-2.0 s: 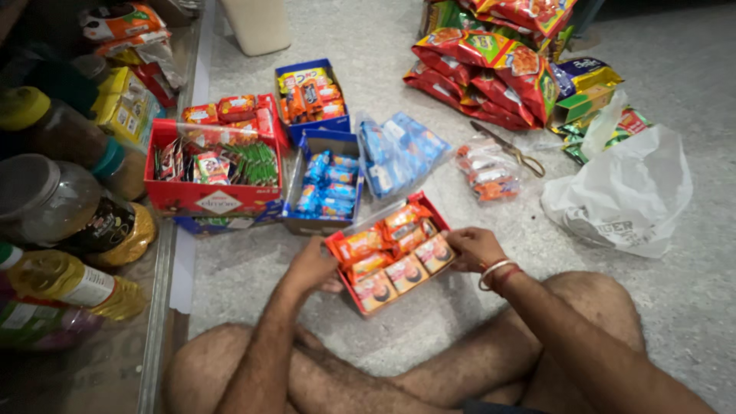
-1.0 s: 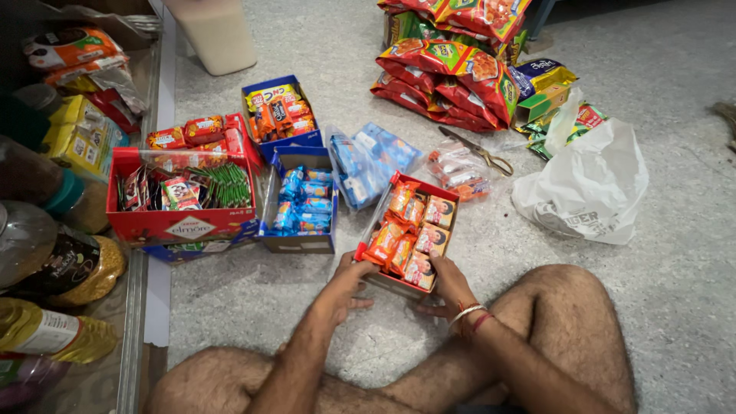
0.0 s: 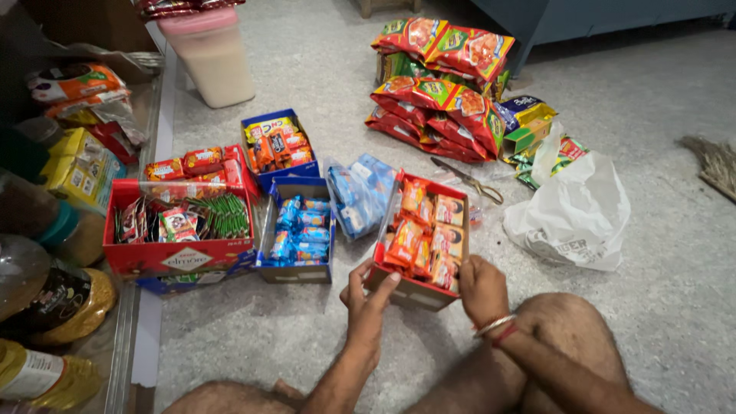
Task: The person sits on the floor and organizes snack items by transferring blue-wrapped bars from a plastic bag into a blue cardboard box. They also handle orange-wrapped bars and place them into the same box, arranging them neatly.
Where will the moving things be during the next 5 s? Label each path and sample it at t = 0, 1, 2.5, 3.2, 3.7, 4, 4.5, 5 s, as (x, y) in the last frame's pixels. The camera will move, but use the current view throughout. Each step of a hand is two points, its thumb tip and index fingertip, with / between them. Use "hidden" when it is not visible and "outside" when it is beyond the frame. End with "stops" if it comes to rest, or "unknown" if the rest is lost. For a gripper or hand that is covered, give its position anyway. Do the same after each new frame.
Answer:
red cardboard box of orange biscuit packs: (422, 240) (345, 108) (330, 132) stops
left hand: (393, 277)/(372, 260) (392, 242)/(376, 223) (370, 224)/(361, 214) (368, 281)/(356, 260) (385, 351)/(363, 289) (385, 355)/(367, 285) (378, 347)/(374, 272) (390, 326)/(382, 265)
right hand: (465, 261)/(463, 272) (374, 103)/(377, 113) (359, 138)/(367, 127) (388, 266)/(392, 242) (397, 310)/(400, 265) (401, 299)/(403, 265) (404, 285)/(406, 264) (405, 289)/(411, 254)

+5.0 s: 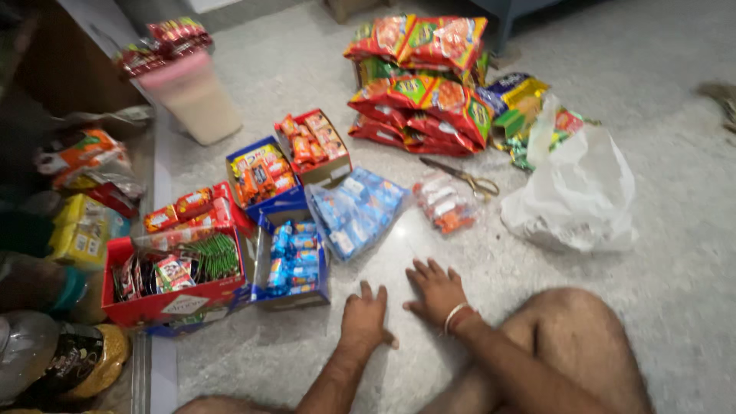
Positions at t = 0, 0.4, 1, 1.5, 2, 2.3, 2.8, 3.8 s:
blue cardboard box of blue snack bars: (291, 258) (291, 258) (320, 295) (357, 320) (387, 323) stops
clear plastic bag of blue snack bars: (357, 212) (357, 212) (357, 212) (357, 212) (357, 212) (353, 217) (348, 218) (341, 226)
blue-wrapped snack bar: hidden hidden hidden hidden hidden hidden (336, 256) (343, 276)
left hand: (393, 348)/(380, 284) (354, 292)/(340, 272) (376, 327)/(381, 285) (390, 299)/(389, 276) (314, 263)/(310, 253) (325, 266)/(322, 237) (338, 275)/(328, 246) (351, 292)/(334, 276)
right hand: (406, 307)/(409, 269) (400, 316)/(408, 278) (396, 295)/(397, 295) (409, 309)/(413, 282) (389, 245)/(381, 236) (356, 265)/(332, 228) (361, 266)/(333, 229) (351, 263)/(354, 267)

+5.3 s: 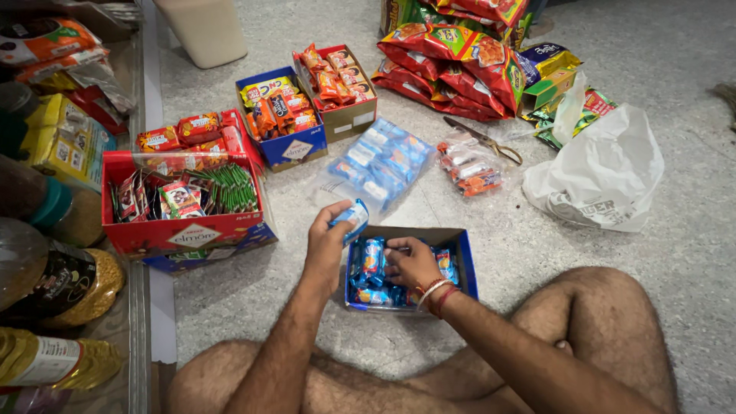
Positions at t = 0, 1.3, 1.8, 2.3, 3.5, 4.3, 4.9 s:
blue-wrapped snack bar: (351, 219) (373, 257) (370, 256) stops
left hand: (352, 221)/(351, 204) (368, 248)/(358, 233) (363, 258)/(363, 235) (385, 285)/(375, 233) (363, 254)/(369, 236) (371, 236)/(371, 223) (354, 217)/(357, 200)
right hand: (385, 248)/(387, 246) (397, 256)/(406, 265) (397, 251)/(405, 246) (400, 253)/(407, 248) (388, 261)/(399, 254) (413, 221)/(411, 224) (386, 186)/(373, 167)

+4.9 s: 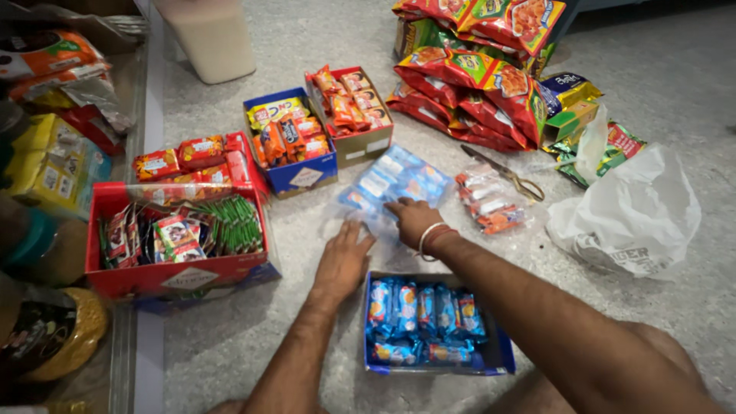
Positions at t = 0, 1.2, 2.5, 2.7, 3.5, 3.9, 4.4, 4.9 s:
clear plastic bag of blue snack bars: (391, 193) (395, 193) (400, 207) stops
blue-wrapped snack bar: hidden (351, 248) (388, 271) (393, 274) (392, 277) (415, 284) (456, 282) (445, 294)
left hand: (366, 258)/(370, 239) (360, 262)/(338, 246) (400, 278)/(396, 277) (404, 280)/(395, 274) (407, 283)/(383, 268) (424, 298)/(412, 276) (425, 321)/(426, 295) (427, 335)/(425, 288)
right hand: (402, 225)/(387, 204) (399, 245)/(393, 217) (434, 292)/(429, 294) (426, 292)/(432, 283) (435, 283)/(437, 272) (433, 285)/(421, 281) (443, 291)/(468, 264) (440, 302)/(454, 274)

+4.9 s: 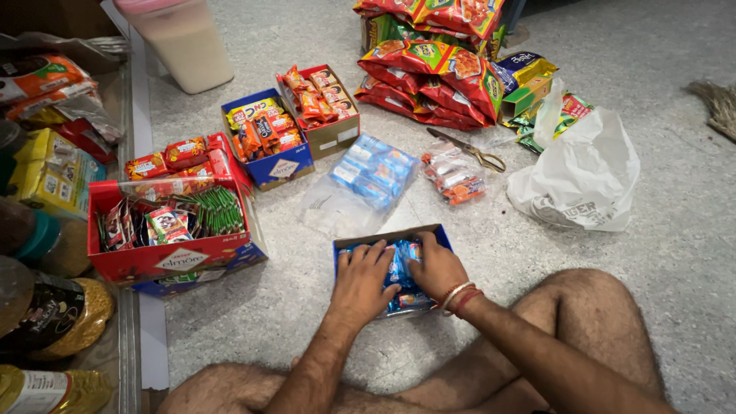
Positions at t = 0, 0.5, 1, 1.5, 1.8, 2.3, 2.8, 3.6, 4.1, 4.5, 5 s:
blue-wrapped snack bar: hidden hidden hidden hidden hidden hidden hidden (340, 228) (324, 233) (326, 234) (350, 231)
blue-wrapped snack bar: hidden hidden hidden hidden hidden hidden hidden (308, 213) (295, 230) (305, 231) (313, 224)
left hand: (396, 290)/(391, 248) (398, 288)/(386, 254) (375, 293)/(371, 250) (364, 261)/(351, 238) (326, 234)/(322, 228) (345, 226)/(339, 217) (363, 208)/(359, 201) (330, 246)/(324, 229) (323, 249)/(307, 240) (310, 236)/(305, 241) (328, 245)/(317, 229)
right hand: (408, 261)/(420, 235) (405, 259)/(412, 239) (415, 269)/(414, 244) (415, 262)/(411, 242) (406, 246)/(401, 220) (398, 249)/(397, 215) (396, 248)/(397, 213) (401, 252)/(399, 218) (413, 249)/(399, 225) (415, 218)/(415, 204) (430, 223)/(428, 211)

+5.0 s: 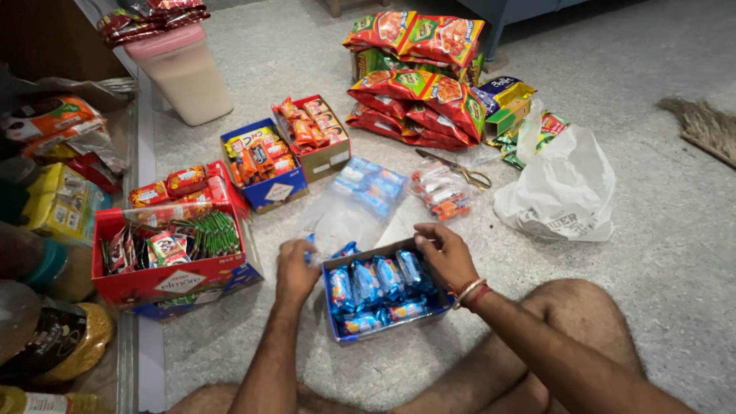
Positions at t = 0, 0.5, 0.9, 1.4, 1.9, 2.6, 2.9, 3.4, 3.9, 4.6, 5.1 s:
blue-wrapped snack bar: (344, 251) (347, 252) (347, 251) (331, 232) (390, 248) (433, 252) (433, 255) (433, 255) (443, 255) (404, 267) (397, 262)
blue-wrapped snack bar: (308, 245) (320, 243) (319, 257) (309, 251) (369, 265) (409, 265) (411, 269) (414, 269) (410, 266) (381, 274) (380, 273)
left hand: (323, 264)/(313, 249) (335, 269)/(335, 250) (330, 267)/(325, 264) (317, 239)/(314, 245) (366, 238)/(368, 242) (406, 290)/(419, 268) (412, 290)/(416, 269) (409, 284)/(408, 274) (419, 285)/(424, 268) (391, 290)/(389, 275) (391, 286)/(387, 278)
right hand: (418, 239)/(416, 229) (425, 243)/(424, 232) (425, 246)/(424, 235) (412, 250)/(412, 231) (407, 273)/(395, 229) (435, 261)/(446, 243) (432, 264)/(445, 245) (430, 265)/(446, 247) (436, 264)/(452, 246) (402, 281)/(417, 266) (399, 283)/(409, 265)

